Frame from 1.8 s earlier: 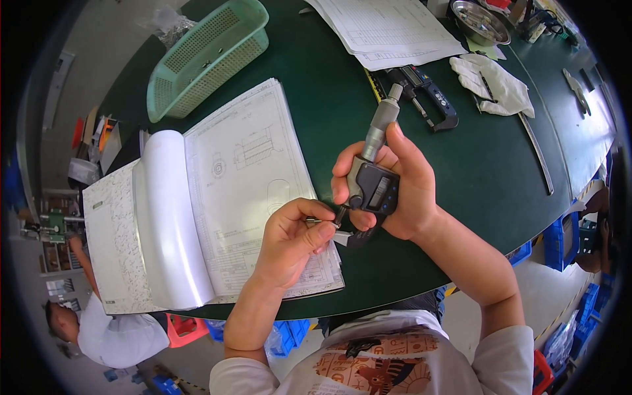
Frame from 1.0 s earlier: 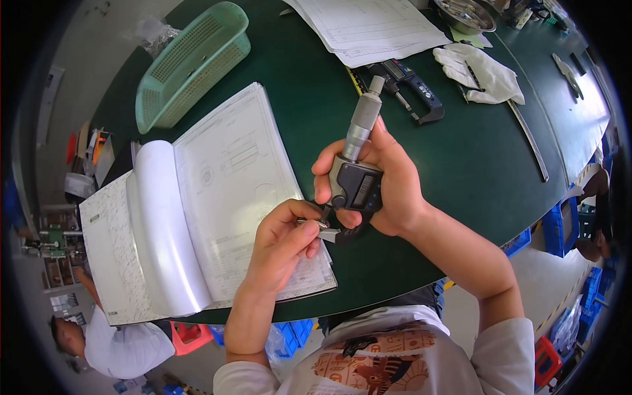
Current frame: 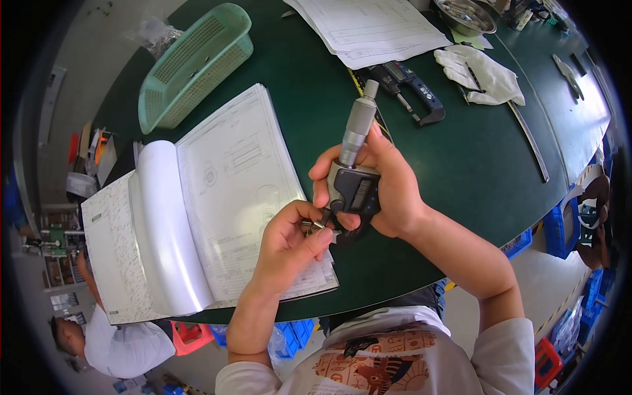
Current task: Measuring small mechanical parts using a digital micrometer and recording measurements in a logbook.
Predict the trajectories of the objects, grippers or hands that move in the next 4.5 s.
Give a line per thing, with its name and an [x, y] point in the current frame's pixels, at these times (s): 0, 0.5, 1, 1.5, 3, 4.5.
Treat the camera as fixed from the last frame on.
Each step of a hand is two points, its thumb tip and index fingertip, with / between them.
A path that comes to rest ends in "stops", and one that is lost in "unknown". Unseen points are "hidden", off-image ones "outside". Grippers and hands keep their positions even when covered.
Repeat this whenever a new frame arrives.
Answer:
small shiny metal parts: [313, 225] [298, 211] [315, 229] [315, 227] [314, 223] [281, 210]
left hand: [328, 234]/[324, 221] [295, 212]/[301, 191] [306, 216]/[312, 211] [308, 220]/[316, 210] [309, 224]/[315, 219] [269, 202]/[270, 188]
right hand: [377, 119]/[321, 178] [389, 114]/[331, 164] [383, 122]/[324, 172] [389, 124]/[331, 168] [391, 120]/[328, 171] [372, 124]/[319, 167]

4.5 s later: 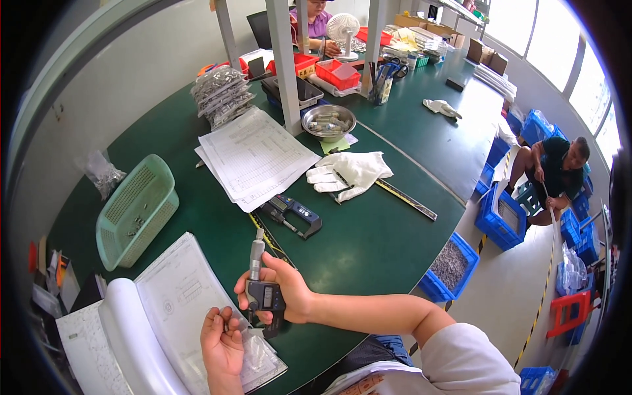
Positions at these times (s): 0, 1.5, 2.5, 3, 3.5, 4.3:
grey and black digital micrometer: [262, 291] [265, 292] [265, 292] [263, 294] [250, 296] [247, 293]
small shiny metal parts: [226, 325] [243, 330] [245, 328] [246, 332] hidden hidden
left hand: [216, 321]/[214, 311] [249, 330]/[247, 323] [247, 327]/[250, 326] [252, 331]/[253, 328] [224, 325]/[235, 323] [227, 324]/[236, 317]
right hand: [266, 251]/[240, 289] [270, 250]/[244, 289] [271, 247]/[243, 291] [270, 250]/[244, 294] [248, 256]/[231, 300] [250, 254]/[230, 293]

